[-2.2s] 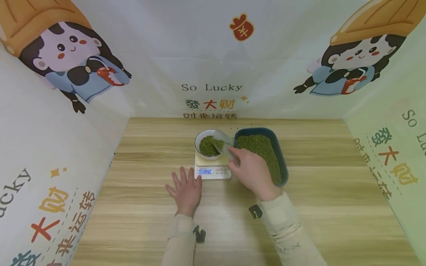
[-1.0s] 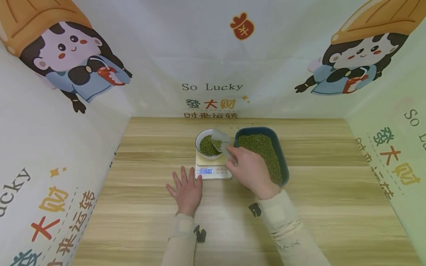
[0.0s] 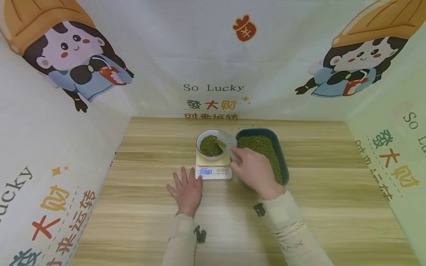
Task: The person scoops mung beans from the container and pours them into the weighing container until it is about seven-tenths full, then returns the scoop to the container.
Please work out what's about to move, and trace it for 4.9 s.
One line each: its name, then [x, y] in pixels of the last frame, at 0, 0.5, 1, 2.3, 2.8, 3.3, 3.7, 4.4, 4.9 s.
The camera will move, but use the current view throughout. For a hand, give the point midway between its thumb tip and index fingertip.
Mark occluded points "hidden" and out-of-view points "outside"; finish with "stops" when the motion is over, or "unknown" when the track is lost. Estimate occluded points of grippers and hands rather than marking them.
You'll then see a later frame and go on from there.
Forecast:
translucent plastic scoop: [228, 144] [230, 144] [240, 145] [267, 176] [259, 167] [256, 163] [253, 158] [255, 155] [256, 153]
right hand: [226, 152] [229, 152] [243, 152] [275, 164] [260, 169] [254, 173] [251, 173] [252, 164] [254, 163]

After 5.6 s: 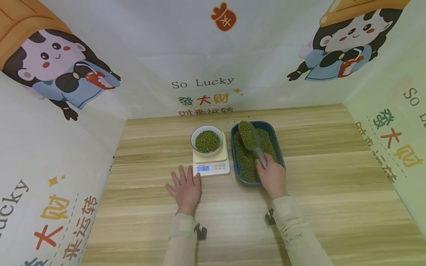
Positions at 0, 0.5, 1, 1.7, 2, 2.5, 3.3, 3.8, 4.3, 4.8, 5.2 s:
translucent plastic scoop: [253, 143] [257, 138] [261, 136] [267, 137] [268, 137] [270, 134] [249, 134] [237, 141] [230, 143] stops
right hand: [252, 154] [254, 154] [258, 154] [260, 155] [262, 153] [268, 150] [251, 146] [239, 149] [234, 150] stops

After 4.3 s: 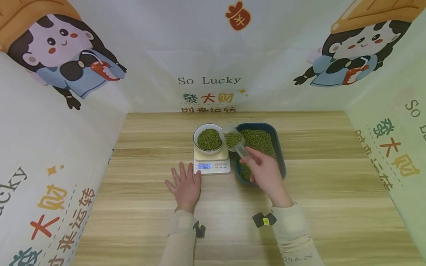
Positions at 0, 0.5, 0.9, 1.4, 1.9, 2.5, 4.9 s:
translucent plastic scoop: [235, 143] [233, 143] [232, 143] [232, 143] [232, 144] [232, 143] [226, 142]
right hand: [238, 150] [236, 151] [235, 151] [235, 151] [233, 152] [234, 151] [229, 151]

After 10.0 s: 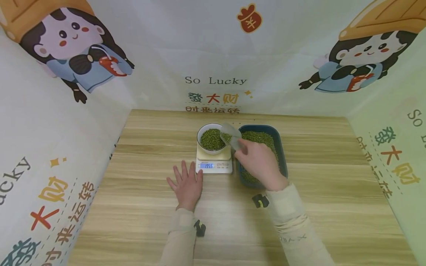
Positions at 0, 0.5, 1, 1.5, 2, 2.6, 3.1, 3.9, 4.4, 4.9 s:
translucent plastic scoop: [232, 137] [231, 137] [232, 136] [231, 136] [231, 136] [231, 136] [233, 137] [271, 157] [279, 174] [274, 171]
right hand: [232, 144] [232, 144] [233, 143] [232, 143] [231, 144] [231, 144] [235, 144] [270, 161] [279, 169] [275, 167]

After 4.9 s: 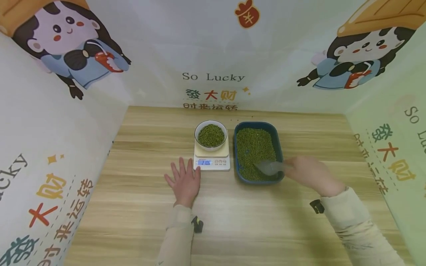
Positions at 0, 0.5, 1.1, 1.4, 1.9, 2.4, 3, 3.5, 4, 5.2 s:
translucent plastic scoop: [272, 168] [262, 155] [254, 146] [252, 145] [253, 144] [253, 144] [253, 140] [257, 137] [268, 134] [267, 122]
right hand: [272, 164] [262, 155] [253, 152] [251, 156] [251, 157] [252, 157] [252, 154] [256, 152] [262, 150] [267, 137]

